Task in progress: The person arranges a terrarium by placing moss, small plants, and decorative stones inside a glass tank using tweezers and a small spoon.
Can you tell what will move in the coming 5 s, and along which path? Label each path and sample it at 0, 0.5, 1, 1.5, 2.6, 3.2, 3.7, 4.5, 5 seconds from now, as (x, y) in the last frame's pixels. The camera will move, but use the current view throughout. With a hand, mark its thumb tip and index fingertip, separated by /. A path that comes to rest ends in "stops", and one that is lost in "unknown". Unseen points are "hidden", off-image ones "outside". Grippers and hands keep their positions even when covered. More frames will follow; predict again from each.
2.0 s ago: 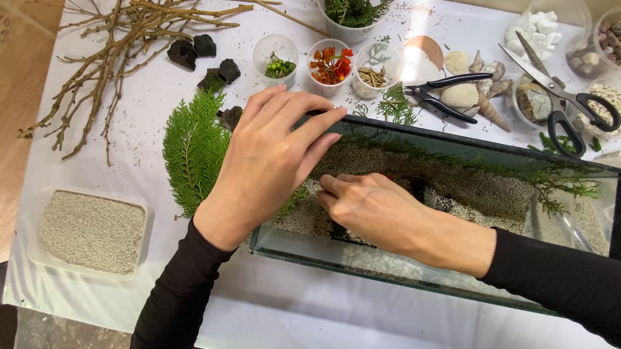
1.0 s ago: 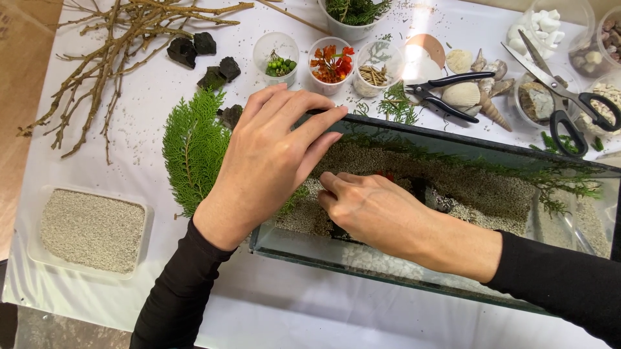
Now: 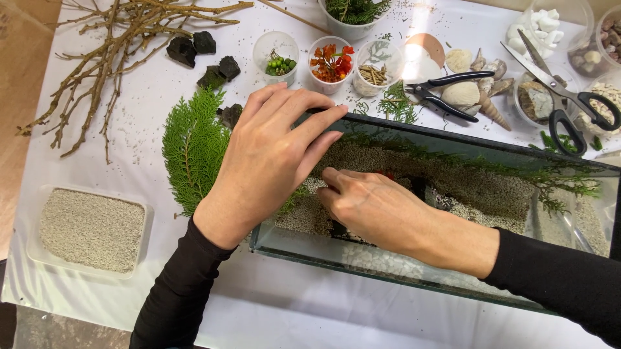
metal tweezers: hidden hidden hidden (395, 183) hidden hidden hidden (411, 153) (396, 149)
short thin wooden stick: hidden hidden hidden (361, 173) (352, 141) (352, 141) (352, 140) (354, 138) (359, 139)
left hand: (336, 128)/(341, 111) (337, 129)/(342, 111) (338, 129)/(343, 113) (351, 185)/(352, 155) (341, 135)/(339, 135) (342, 134)/(339, 135) (345, 134)/(341, 133) (346, 138)/(350, 125) (347, 140)/(351, 130)
right hand: (344, 198)/(344, 204) (347, 197)/(354, 203) (361, 202)/(360, 208) (402, 185)/(390, 175) (348, 199)/(343, 197) (351, 200)/(345, 201) (414, 220)/(414, 230) (405, 164)/(389, 139) (395, 157)/(388, 138)

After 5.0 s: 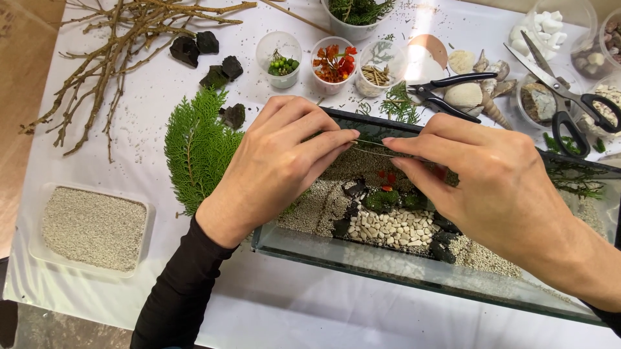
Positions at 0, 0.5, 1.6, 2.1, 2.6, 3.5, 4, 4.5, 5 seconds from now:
right hand: (396, 159)/(390, 140) (397, 172)/(386, 154) (349, 200)/(345, 203) (352, 202)/(345, 202) (352, 200)/(347, 204) (348, 199)/(350, 208) (349, 200)/(347, 207) (346, 202)/(349, 210) (352, 201)/(349, 207)

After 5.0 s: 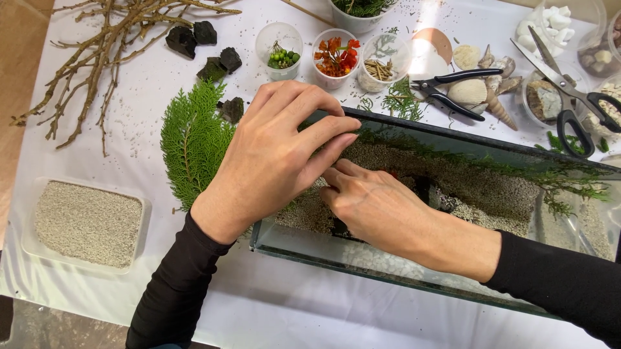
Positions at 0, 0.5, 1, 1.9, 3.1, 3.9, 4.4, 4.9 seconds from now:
right hand: (353, 198)/(351, 204) (348, 198)/(347, 202) (346, 199)/(347, 205) (354, 205)/(348, 205) (357, 188)/(345, 192) (351, 190)/(340, 192) (358, 201)/(353, 210) (339, 185)/(339, 200)

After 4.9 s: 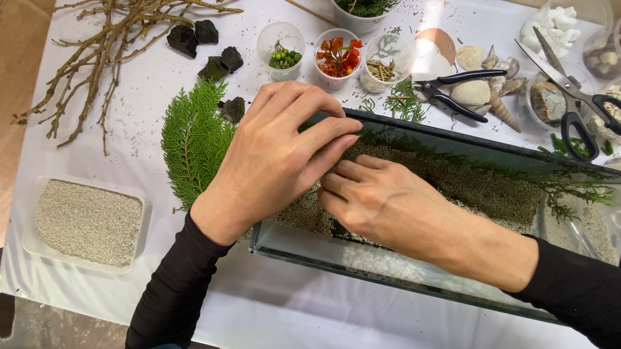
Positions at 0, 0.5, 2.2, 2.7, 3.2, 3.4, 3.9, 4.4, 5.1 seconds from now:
metal tweezers: hidden hidden hidden hidden hidden hidden (378, 76) (378, 74) (387, 63)
right hand: (341, 186)/(340, 201) (337, 184)/(334, 198) (415, 275)/(383, 245) unknown

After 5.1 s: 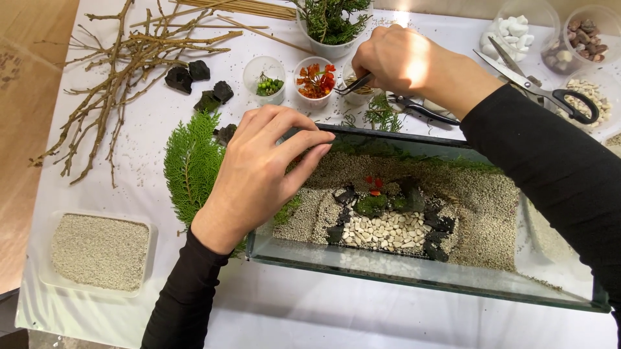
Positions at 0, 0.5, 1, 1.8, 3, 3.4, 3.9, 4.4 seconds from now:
metal tweezers: (361, 82) (386, 73) (358, 159) (378, 167) (364, 165) (363, 165) hidden hidden
short thin wooden stick: hidden hidden (321, 158) (344, 159) (339, 162) (338, 162) hidden hidden
left hand: (328, 146)/(328, 137) (330, 146)/(328, 137) (342, 172)/(335, 146) (335, 159)/(328, 157) (330, 166)/(321, 161) (339, 173)/(323, 159) (324, 148)/(326, 116) (324, 150)/(327, 121)
right hand: (375, 79)/(365, 76) (375, 90)/(372, 84) (369, 163)/(349, 154) (381, 176)/(360, 154) (371, 172)/(365, 160) (372, 175)/(365, 160) (350, 202)/(346, 208) (335, 201)/(332, 206)

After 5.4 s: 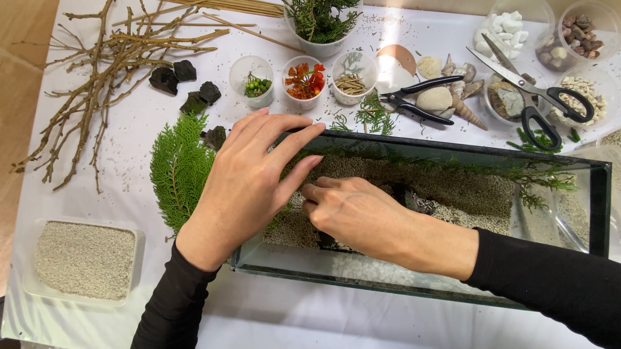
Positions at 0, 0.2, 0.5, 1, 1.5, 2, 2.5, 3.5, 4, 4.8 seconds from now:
metal tweezers: hidden hidden hidden hidden hidden hidden hidden (413, 94) (372, 87) (333, 81)
right hand: (329, 205)/(326, 212) (330, 206)/(327, 212) (331, 208)/(328, 214) (329, 206)/(326, 216) (331, 207)/(327, 218) (330, 208)/(327, 218) (333, 206)/(327, 218) (406, 114)/(393, 109) (357, 74)/(351, 77) (355, 71)/(357, 73)

